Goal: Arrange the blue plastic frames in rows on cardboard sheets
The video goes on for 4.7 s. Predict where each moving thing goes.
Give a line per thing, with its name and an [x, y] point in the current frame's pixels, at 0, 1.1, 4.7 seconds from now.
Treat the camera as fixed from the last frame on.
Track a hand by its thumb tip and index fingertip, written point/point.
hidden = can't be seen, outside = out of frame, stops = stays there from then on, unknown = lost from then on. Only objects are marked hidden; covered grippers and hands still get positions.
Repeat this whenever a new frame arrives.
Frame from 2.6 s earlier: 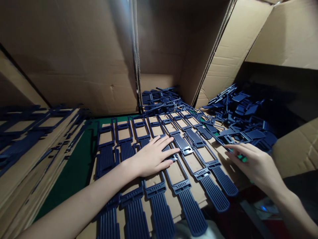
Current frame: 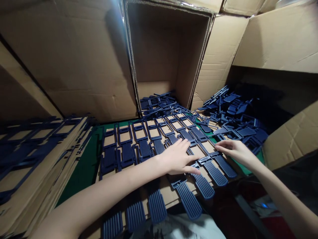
cardboard sheet loaded with blue frames: [159, 161] [159, 161] [163, 151]
left hand: [202, 177]/[202, 157] [215, 177]/[206, 154] [26, 228]/[24, 212]

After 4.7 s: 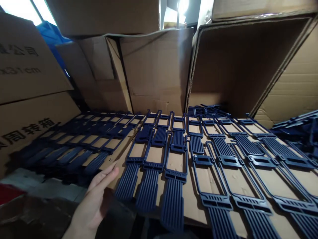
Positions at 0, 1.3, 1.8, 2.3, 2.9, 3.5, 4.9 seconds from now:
cardboard sheet loaded with blue frames: [209, 159] [73, 139] [84, 138] [95, 134] stops
blue plastic frame: hidden hidden hidden hidden [201, 125] [161, 153] [162, 145]

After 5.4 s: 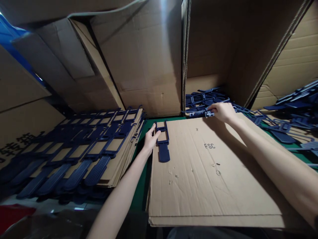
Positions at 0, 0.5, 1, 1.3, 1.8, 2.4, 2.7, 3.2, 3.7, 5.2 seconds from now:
blue plastic frame: [210, 113] [195, 135] [179, 142] [181, 145] [178, 155] [174, 196] [169, 190] [164, 186] [162, 187] [160, 187]
left hand: [160, 131]/[157, 123] [159, 131]/[157, 123] [160, 131]/[157, 123] [160, 131]/[157, 123] [159, 131]/[157, 123] [160, 132]/[162, 126] [160, 131]/[162, 126] [159, 133]/[161, 124] [159, 132]/[161, 124] [173, 143]/[176, 138]
right hand: [214, 109]/[208, 110] [199, 122]/[192, 125] [187, 129]/[180, 135] [188, 130]/[181, 134] [177, 140]/[172, 137] [171, 171]/[164, 168] [167, 168]/[163, 165] [163, 164]/[160, 160] [160, 165]/[159, 160] [211, 114]/[213, 119]

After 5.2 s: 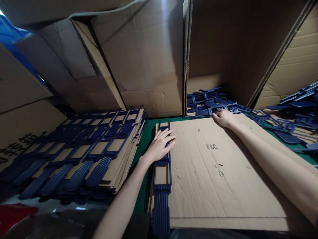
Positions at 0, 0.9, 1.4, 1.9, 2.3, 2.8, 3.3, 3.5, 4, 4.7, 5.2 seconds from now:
blue plastic frame: [218, 112] [213, 111] [191, 136] [188, 137] [184, 137] [180, 137] [184, 136] [187, 133] [194, 136] [187, 136] [180, 138]
left hand: [175, 144]/[177, 138] [175, 143]/[178, 134] [176, 143]/[178, 132] [172, 138]/[175, 131] [172, 141]/[175, 138] stops
right hand: [213, 114]/[215, 118] [215, 108]/[210, 107] [194, 129]/[191, 129] [192, 128]/[188, 127] [185, 126]/[181, 124] [181, 130]/[178, 129] [186, 126]/[178, 123] [187, 122]/[179, 120] [199, 119]/[192, 121] [186, 128]/[180, 124] [178, 131]/[175, 125]

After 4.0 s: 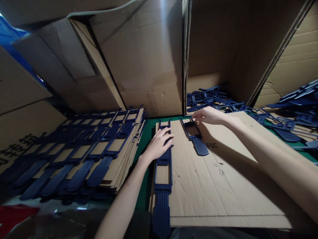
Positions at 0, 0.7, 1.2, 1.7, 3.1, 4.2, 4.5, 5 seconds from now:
blue plastic frame: [194, 135] [187, 135] [180, 137] stops
blue plastic frame: hidden hidden hidden hidden [213, 90] [173, 133] [171, 137] [176, 142]
right hand: [199, 118]/[192, 120] [186, 127]/[180, 123] [178, 131]/[175, 124] [178, 128]/[176, 121] [217, 92]/[216, 90] [184, 115]/[178, 117] [184, 117]/[181, 117] [181, 126]/[170, 120]

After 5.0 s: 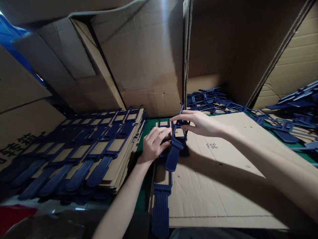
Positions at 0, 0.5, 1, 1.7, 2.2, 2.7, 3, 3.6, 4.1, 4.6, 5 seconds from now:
blue plastic frame: [176, 143] [175, 145] [175, 141] [191, 160] [193, 178] [194, 184] [194, 184] [189, 183] stops
left hand: [171, 143]/[172, 130] [167, 130]/[172, 128] [170, 135]/[169, 138] [164, 129]/[166, 131] [165, 139]/[170, 141] [166, 138]/[171, 140] [163, 136]/[167, 136] [161, 134]/[165, 135] [161, 133]/[165, 135] [162, 134]/[167, 136] [164, 135]/[168, 136]
right hand: [181, 126]/[171, 120] [180, 129]/[185, 125] [183, 116]/[181, 112] [184, 137]/[179, 135] [189, 158]/[184, 153] [190, 160]/[184, 158] [189, 159]/[182, 157] [184, 154]/[179, 152] [212, 114]/[215, 117] stops

